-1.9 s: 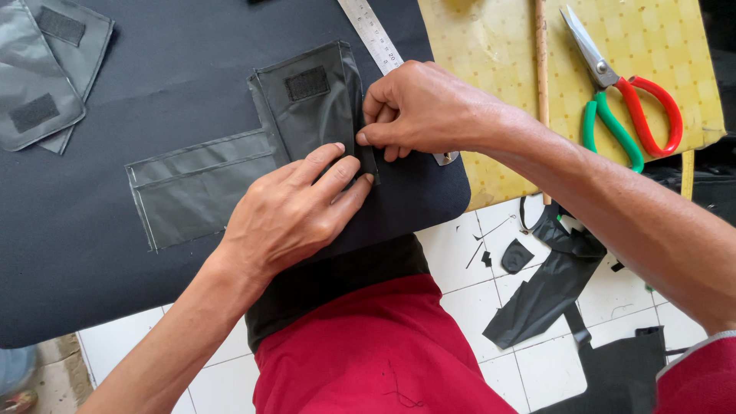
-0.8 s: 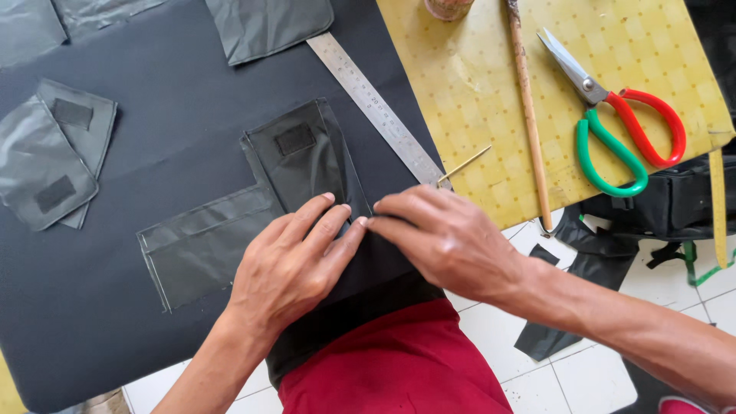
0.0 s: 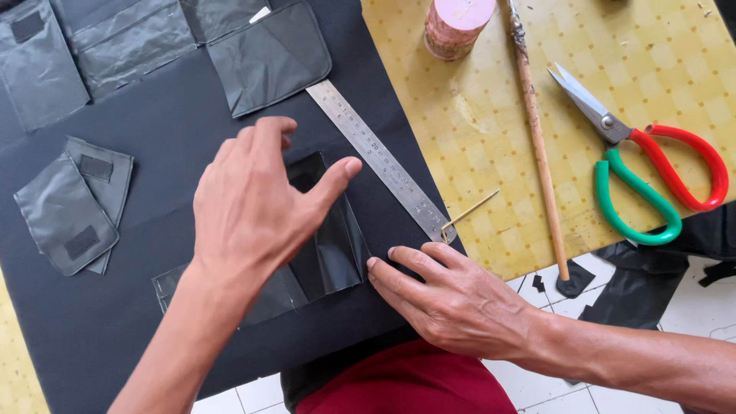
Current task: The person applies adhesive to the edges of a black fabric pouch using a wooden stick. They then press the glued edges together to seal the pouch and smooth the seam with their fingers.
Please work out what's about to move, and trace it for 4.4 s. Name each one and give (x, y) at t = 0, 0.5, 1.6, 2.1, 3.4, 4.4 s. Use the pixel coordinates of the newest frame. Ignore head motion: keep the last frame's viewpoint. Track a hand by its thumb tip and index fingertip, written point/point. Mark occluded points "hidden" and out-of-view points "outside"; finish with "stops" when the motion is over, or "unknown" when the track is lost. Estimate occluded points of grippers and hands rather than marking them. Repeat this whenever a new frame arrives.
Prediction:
black fabric pouch with velcro patch: (322, 230) (318, 229) (310, 233) (312, 233) (302, 237) (307, 235)
left hand: (352, 164)/(290, 131) (341, 181)/(315, 187) (322, 178)/(310, 175) (327, 176)/(312, 171) (322, 174)/(313, 171) (315, 165)/(303, 174)
right hand: (396, 288)/(377, 272) (396, 292)/(378, 274) (396, 293)/(375, 276) (396, 290)/(378, 274) (362, 289)/(380, 284) (367, 292)/(377, 284)

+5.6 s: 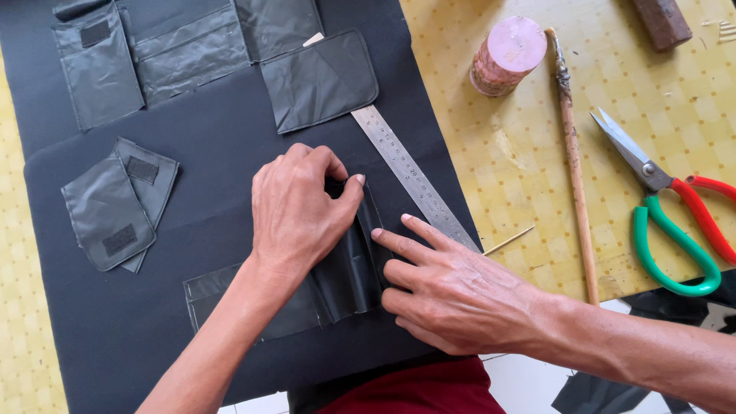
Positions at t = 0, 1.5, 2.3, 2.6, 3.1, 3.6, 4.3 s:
right hand: (394, 314)/(410, 308) (395, 316)/(410, 307) (398, 215)/(361, 204) (398, 214)/(360, 206) (417, 290)/(381, 284) (421, 294)/(389, 285) (416, 301)/(388, 303)

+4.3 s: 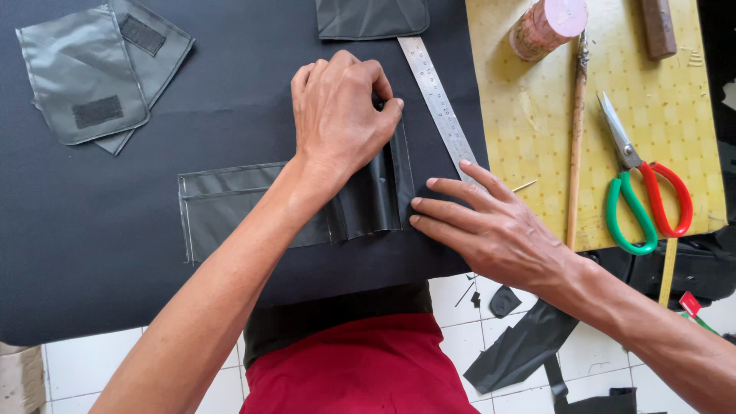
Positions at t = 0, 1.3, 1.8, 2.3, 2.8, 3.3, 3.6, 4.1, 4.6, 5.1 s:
left hand: (392, 102)/(384, 107) (343, 221)/(327, 235) (332, 223)/(323, 232) (330, 223)/(318, 233) (329, 227)/(313, 221) (330, 229)/(308, 221) (302, 224)/(317, 196) (321, 224)/(331, 234) (323, 230)/(332, 231) (318, 224)/(328, 232)
right hand: (445, 220)/(416, 220) (400, 212)/(415, 224) (414, 207)/(427, 229) (413, 210)/(428, 228) (409, 210)/(425, 228) (409, 211)/(424, 229) (409, 210)/(427, 228) (428, 219)/(402, 220) (423, 212)/(414, 219) (422, 217)/(413, 222)

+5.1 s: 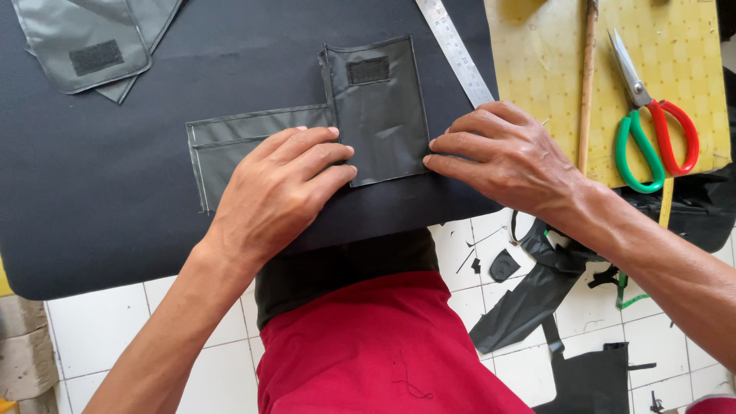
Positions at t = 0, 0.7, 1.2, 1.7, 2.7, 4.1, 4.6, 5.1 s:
left hand: (336, 165)/(346, 172) (329, 178)/(359, 176) (329, 179)/(350, 174) (334, 177)/(356, 176) (318, 187)/(357, 178) (312, 101)/(316, 82) (312, 90)/(303, 61) (322, 106)/(303, 70)
right hand: (440, 153)/(431, 160) (441, 152)/(405, 165) (437, 159)/(405, 167) (437, 159)/(382, 171) (449, 169)/(421, 167) (406, 161)/(388, 147) (365, 62)/(359, 39) (317, 52)/(330, 45)

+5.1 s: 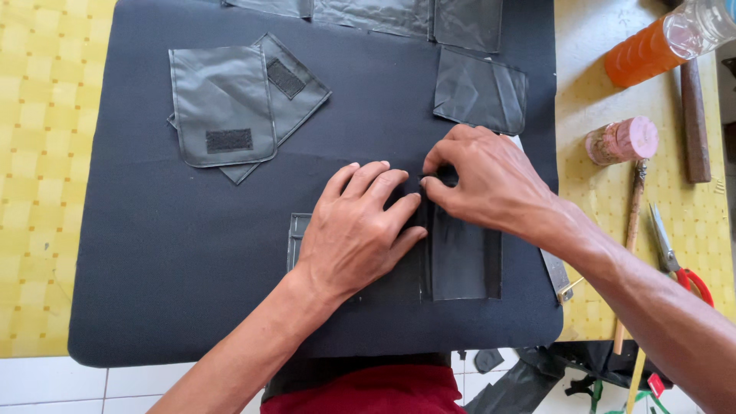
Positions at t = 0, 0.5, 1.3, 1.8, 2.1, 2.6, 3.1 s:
black fabric pouch with velcro patch: (462, 236) (460, 237) (459, 241) (458, 241) (463, 242) (477, 236) (473, 238)
left hand: (421, 227)/(415, 197) (418, 226)/(412, 196) (410, 217)/(413, 184) (415, 216)/(418, 181) (424, 238)/(426, 191) (439, 235)/(447, 198) (442, 235)/(448, 198)
right hand: (425, 179)/(433, 172) (425, 181)/(430, 174) (432, 201)/(429, 189) (432, 204)/(427, 188) (434, 222)/(432, 182) (512, 209)/(519, 184) (499, 206)/(510, 186)

